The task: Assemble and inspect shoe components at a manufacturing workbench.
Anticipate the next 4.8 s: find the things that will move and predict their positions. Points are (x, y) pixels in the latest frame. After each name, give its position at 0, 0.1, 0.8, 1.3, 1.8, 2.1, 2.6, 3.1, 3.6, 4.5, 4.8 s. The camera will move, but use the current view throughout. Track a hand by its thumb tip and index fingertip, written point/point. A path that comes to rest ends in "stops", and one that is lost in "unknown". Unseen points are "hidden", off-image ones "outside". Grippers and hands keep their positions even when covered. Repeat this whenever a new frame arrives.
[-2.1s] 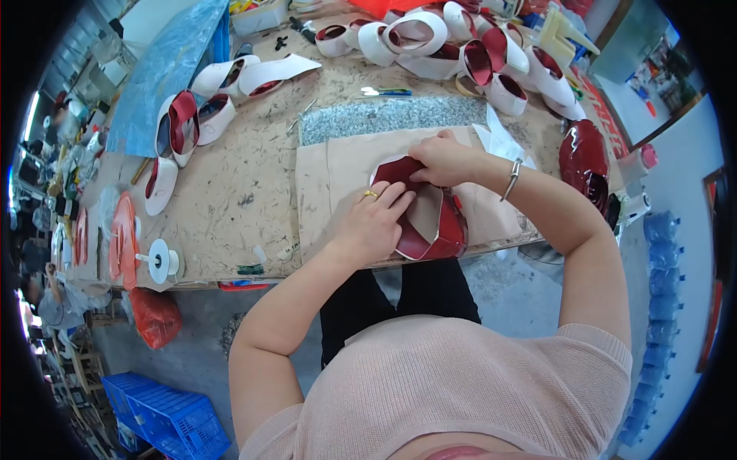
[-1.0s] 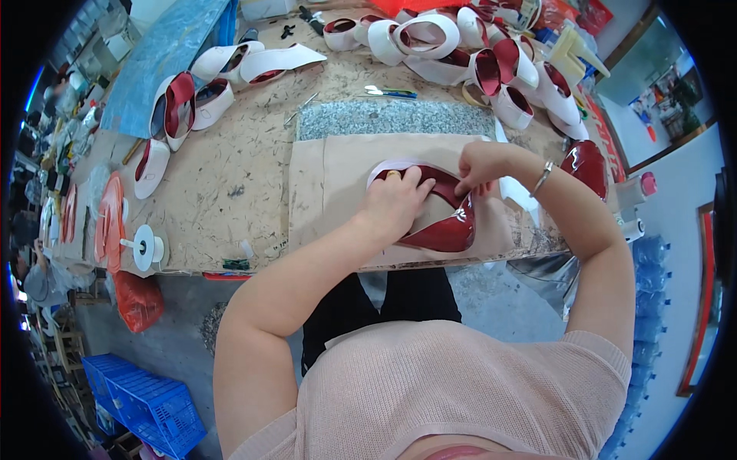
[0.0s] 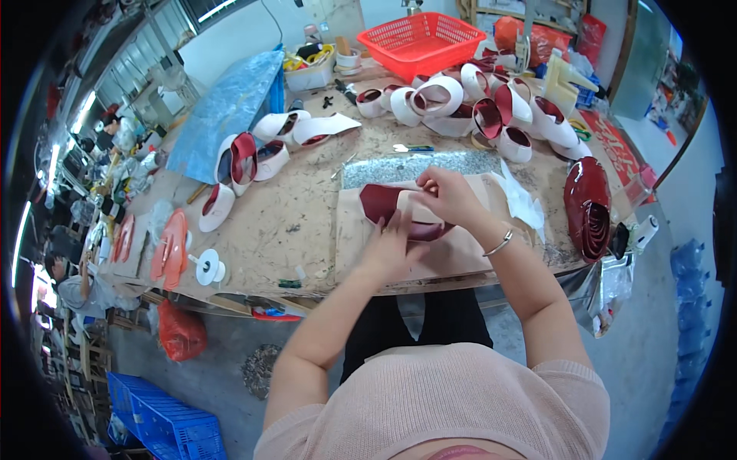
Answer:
glossy red shoe upper: (403, 213) (405, 209) (360, 230) (362, 264) (362, 259) (268, 246) (381, 234) (380, 236) (360, 228) (374, 230) (382, 222)
left hand: (424, 246)/(411, 210) (430, 261)/(414, 222) (365, 266)/(376, 248) (291, 263)/(309, 265) (309, 308)/(329, 266) (298, 281)/(281, 256) (413, 261)/(406, 244) (401, 257)/(398, 237) (393, 255)/(398, 243) (407, 248)/(403, 231) (414, 269)/(406, 231)
right hand: (419, 188)/(425, 185) (431, 188)/(434, 190) (394, 250)/(391, 253) (410, 220)/(409, 218) (409, 218)/(400, 202) (405, 236)/(404, 226) (405, 196)/(411, 218) (408, 194)/(411, 218) (400, 251)/(413, 213) (417, 235)/(422, 199) (432, 225)/(428, 206)

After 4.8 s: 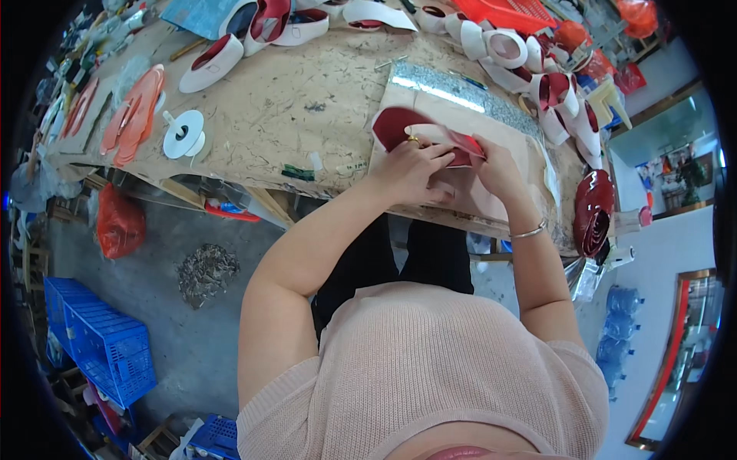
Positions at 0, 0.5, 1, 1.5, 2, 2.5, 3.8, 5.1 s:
glossy red shoe upper: (424, 136) (437, 156) (434, 149) (424, 151) (417, 148) (427, 158) (484, 177) (290, 115)
left hand: (448, 197)/(451, 155) (466, 199)/(464, 166) (467, 165)/(470, 162) (466, 171)/(470, 163) (464, 166)/(466, 162) (463, 163)/(461, 151) (462, 194)/(478, 179) (267, 125)/(273, 111)
right hand: (474, 160)/(472, 141) (476, 170)/(485, 141) (476, 169)/(488, 138) (476, 171)/(489, 133) (473, 169)/(486, 129) (479, 171)/(485, 139) (488, 182)/(497, 175) (492, 192)/(499, 182)

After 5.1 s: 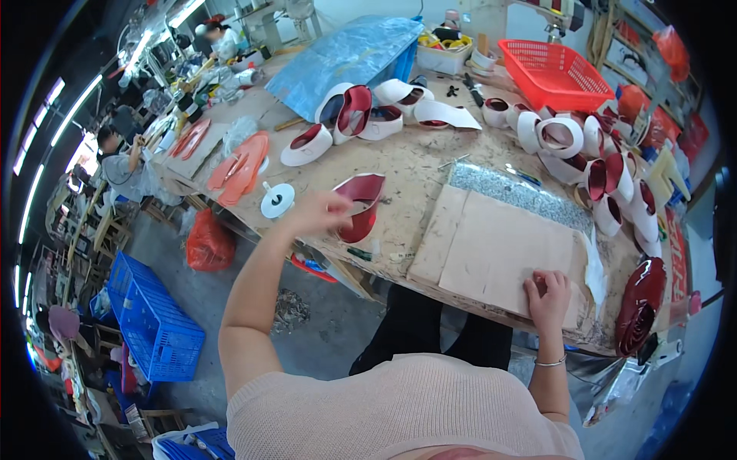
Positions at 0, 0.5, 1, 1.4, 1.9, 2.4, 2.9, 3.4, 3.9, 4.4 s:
red shoe upper with white backing: (306, 145) (305, 137) (304, 141) (322, 158) (504, 246) (498, 226) stops
bunch of thin white sheets: (594, 270) (594, 270) (594, 270) (594, 270) (594, 270) (575, 263) (577, 258) (563, 250) (568, 270) (563, 251)
left hand: (342, 210)/(348, 199) (304, 124)/(305, 122) (333, 151)/(334, 143) (306, 170)/(305, 139) (520, 248)/(510, 231) (580, 236)/(572, 221) (571, 247)/(571, 236) (551, 239)/(548, 227) (551, 243)/(549, 230) (547, 257)/(548, 244)
right hand: (531, 286)/(540, 277) (537, 282)/(541, 279) (361, 159)/(356, 137) (367, 143)/(356, 131) (569, 276)/(564, 274) (582, 234)/(589, 232) (590, 232)/(587, 237) (581, 230)/(578, 233) (592, 262)/(596, 260) (559, 267)/(561, 265)

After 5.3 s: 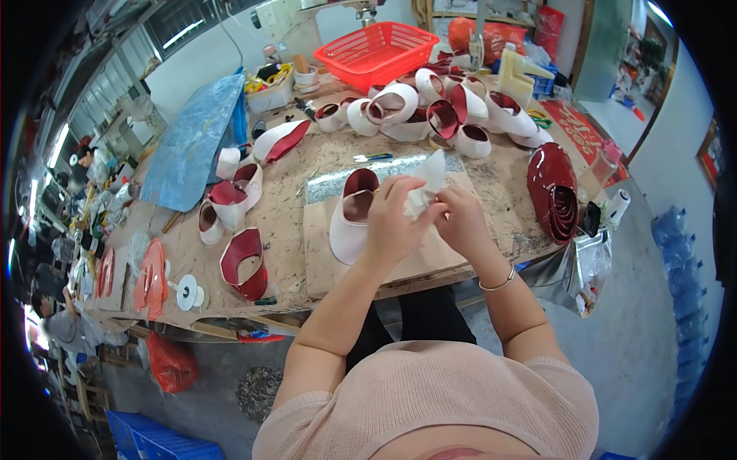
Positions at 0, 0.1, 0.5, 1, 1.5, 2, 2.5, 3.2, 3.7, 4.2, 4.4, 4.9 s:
red shoe upper with white backing: (355, 214) (355, 214) (355, 214) (355, 214) (355, 214) (362, 215) (362, 214) (357, 224) (356, 233) (356, 220) (358, 219) (350, 232)
bunch of thin white sheets: (427, 182) (425, 175) (414, 191) (471, 215) (459, 162) stops
white toe reinforcement piece: hidden hidden (405, 188) (372, 186) (376, 251) (357, 246) (356, 244) (353, 255) (359, 266) (343, 256) (352, 255) (422, 283)
left hand: (436, 202)/(420, 184) (434, 193)/(418, 182) (408, 198)/(397, 198) (354, 196)/(349, 198) (354, 257)/(358, 247) (348, 251)/(338, 237) (343, 250)/(329, 232) (404, 296)/(371, 252) (381, 300)/(352, 262) (331, 253)/(319, 236) (335, 246)/(323, 230) (361, 274)/(349, 249)
right hand: (434, 205)/(437, 201) (431, 206)/(432, 201) (437, 207)/(437, 206) (488, 187)/(488, 184) (396, 239)/(392, 237) (368, 246)/(374, 235) (365, 247)/(373, 234) (387, 275)/(379, 246) (408, 280)/(406, 264) (340, 254)/(339, 247) (351, 253)/(351, 247) (433, 287)/(434, 272)

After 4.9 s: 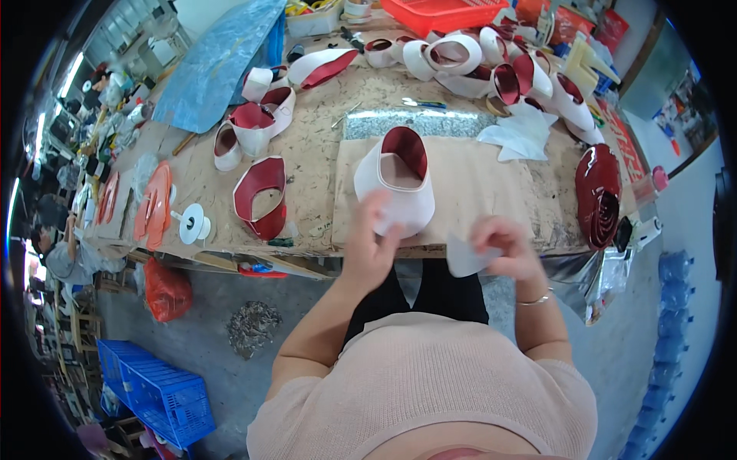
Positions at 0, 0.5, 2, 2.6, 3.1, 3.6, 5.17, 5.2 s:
red shoe upper with white backing: (396, 181) (398, 174) (410, 169) (384, 183) (382, 138) (340, 165) (360, 175) (359, 174)
white toe reinforcement piece: (469, 256) (392, 220) (408, 205) hidden hidden hidden hidden hidden
left hand: (399, 230)/(390, 199) (381, 221)/(376, 198) (417, 270)/(407, 202) (366, 186)/(350, 161) (326, 157)/(351, 130) (340, 145)/(359, 154) (324, 155)/(342, 140) (323, 154)/(341, 139)
right hand: (479, 263)/(483, 247) (416, 224)/(420, 207) (415, 248)/(418, 205) (423, 195)/(409, 192) (412, 130)/(404, 127) (366, 145)/(366, 135) (398, 153)/(384, 150) (397, 153)/(382, 150)

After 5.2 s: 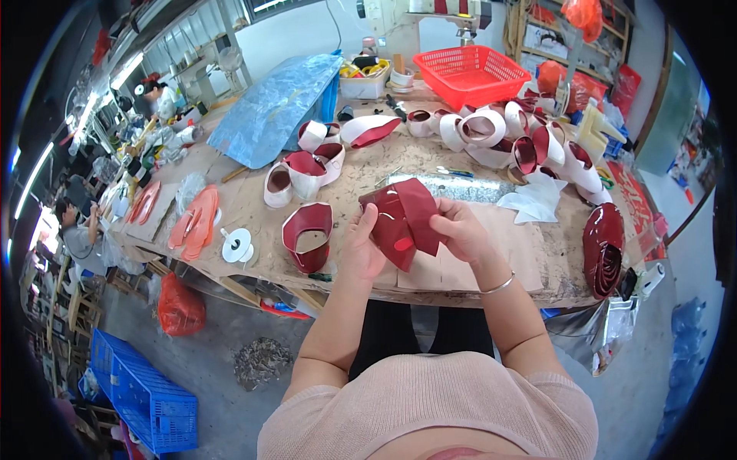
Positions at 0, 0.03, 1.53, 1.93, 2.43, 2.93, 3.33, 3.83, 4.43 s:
red shoe upper with white backing: (401, 222) (400, 222) (429, 218) (463, 220) (454, 224) (440, 210) (436, 206) (436, 203) (447, 208)
left hand: (372, 204)/(387, 194) (372, 203)/(386, 194) (403, 230)/(381, 195) (434, 256)/(436, 250) (448, 254)/(450, 250) (443, 242)/(437, 238) (438, 238)/(432, 235) (444, 244)/(433, 237) (448, 245)/(437, 241)
right hand: (430, 208)/(419, 206) (429, 209)/(418, 206) (442, 231)/(438, 217) (460, 259)/(458, 251) (467, 262)/(463, 253) (463, 241)/(465, 235) (458, 241)/(462, 228) (460, 238)/(461, 234) (466, 253)/(464, 242)

